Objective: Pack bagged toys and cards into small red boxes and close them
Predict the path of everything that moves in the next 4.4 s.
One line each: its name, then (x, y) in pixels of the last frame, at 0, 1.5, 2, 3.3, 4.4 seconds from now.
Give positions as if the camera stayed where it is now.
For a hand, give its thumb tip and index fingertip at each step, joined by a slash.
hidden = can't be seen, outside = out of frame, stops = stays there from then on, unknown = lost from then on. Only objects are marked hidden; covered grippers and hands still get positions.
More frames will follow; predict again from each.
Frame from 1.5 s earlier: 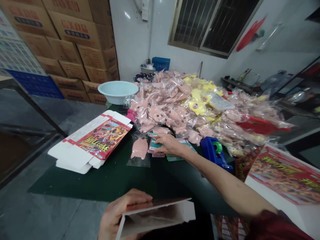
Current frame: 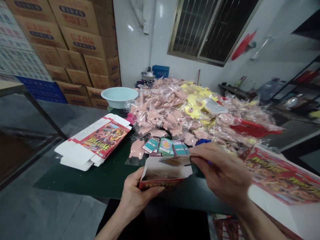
small red printed box: (162, 175) (166, 168) (171, 168) (174, 170) (180, 172)
left hand: (162, 186)/(158, 177) (156, 161)/(155, 158) (157, 170)/(156, 164) (167, 174)/(166, 169) (172, 176)/(171, 171)
right hand: (196, 159)/(192, 154) (184, 168)/(184, 158) (183, 173)/(183, 167) (223, 164)/(223, 159) (216, 170)/(214, 174)

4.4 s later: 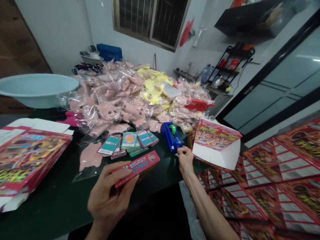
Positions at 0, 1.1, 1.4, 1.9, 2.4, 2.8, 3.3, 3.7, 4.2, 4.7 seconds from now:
small red printed box: (138, 170) (137, 174) (139, 168) (140, 166) (184, 162) (214, 141) (200, 135) stops
small red printed box: (22, 159) (22, 159) (22, 159) (22, 159) (22, 159) (22, 159) (22, 159) (22, 159) (10, 170) (58, 170)
piece of clear tape: (177, 154) (140, 179) (140, 170) hidden hidden hidden hidden hidden hidden hidden
left hand: (134, 176)/(129, 173) (134, 181)/(143, 172) (131, 179)/(142, 168) (138, 170)/(141, 164) (124, 181)/(124, 157) (160, 172)/(164, 161) (172, 175)/(179, 168) (95, 170)/(96, 158) (29, 176)/(9, 163) (51, 181)/outside
right hand: (178, 148)/(177, 152) (141, 181)/(147, 190) (140, 172)/(142, 181) (150, 176)/(156, 163) (196, 167)/(195, 153) (225, 142)/(225, 139) (202, 143)/(203, 139) (195, 139)/(195, 141) (21, 146)/(25, 134) (39, 143)/(46, 150)

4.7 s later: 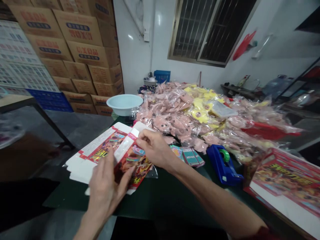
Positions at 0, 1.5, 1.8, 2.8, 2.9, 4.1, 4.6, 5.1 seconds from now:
small red printed box: (131, 160) (216, 184) (224, 185) (229, 192) (228, 192) (212, 187) (181, 183) (194, 181)
left hand: (134, 168)/(115, 147) (181, 177)/(184, 170) (183, 168)/(179, 153) (198, 184)/(206, 180) (198, 182)/(206, 181) (198, 195)/(206, 183) (203, 201)/(202, 182) (196, 190)/(199, 179)
right hand: (137, 141)/(140, 146) (220, 183)/(216, 179) (223, 180)/(218, 166) (225, 190)/(221, 183) (227, 190)/(222, 185) (218, 198)/(218, 186) unknown

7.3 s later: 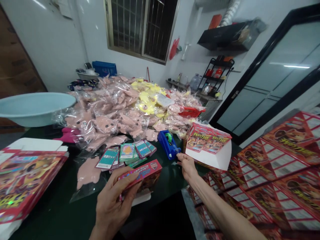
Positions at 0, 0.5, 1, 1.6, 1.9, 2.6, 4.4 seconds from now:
small red printed box: (141, 177) (140, 181) (141, 183) (142, 190) (141, 185) (142, 182) (95, 202)
piece of clear tape: (176, 159) (175, 166) (144, 182) (144, 189) (143, 183) hidden hidden
left hand: (135, 183)/(137, 175) (136, 184)/(136, 175) (139, 184)/(132, 172) (141, 190)/(140, 179) (138, 187)/(148, 176) (134, 179)/(143, 168) (100, 202)/(102, 194)
right hand: (178, 151)/(177, 156) (176, 165)/(177, 171) (148, 180)/(148, 198) (146, 189)/(151, 204) (143, 184)/(148, 198) (163, 172)/(164, 155) (136, 108)/(140, 109)

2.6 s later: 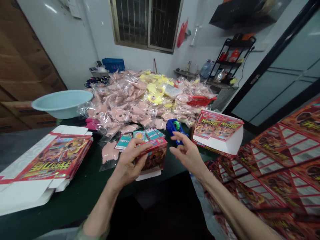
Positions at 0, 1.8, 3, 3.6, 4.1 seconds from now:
small red printed box: (152, 155) (117, 167) (143, 160) (147, 161) (142, 167)
bagged pink toy: hidden (149, 96) (153, 139) (148, 142) hidden
left hand: (146, 153)/(153, 144) (121, 165)/(121, 163) (150, 164)/(143, 163) (151, 167)/(146, 161) (147, 175)/(142, 168)
right hand: (170, 149)/(171, 137) (144, 96)/(147, 97) (158, 137)/(152, 125) (153, 140)/(150, 137) (144, 189)/(140, 170)

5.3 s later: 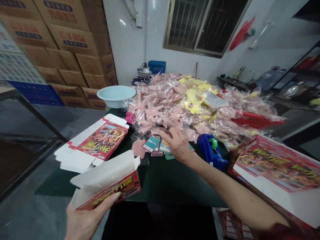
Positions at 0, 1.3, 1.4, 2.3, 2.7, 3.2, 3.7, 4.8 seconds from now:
small red printed box: (107, 184) (149, 178) (162, 180) (165, 173) (163, 167) (166, 172) (167, 173) (163, 175)
teal-backed card: (152, 143) (191, 151) (175, 162) hidden hidden hidden hidden hidden
left hand: (116, 192)/(106, 185) (150, 190)/(148, 181) (163, 191)/(161, 179) (167, 187)/(161, 176) (160, 174)/(141, 154) (147, 171)/(152, 169) (151, 164)/(149, 169) (149, 167)/(155, 167)
right hand: (167, 137)/(158, 132) (201, 136)/(200, 135) (196, 162)/(195, 165) (177, 183)/(176, 170) (180, 165)/(190, 154) (184, 171)/(180, 169) (185, 175)/(182, 169) (181, 180)/(173, 170)

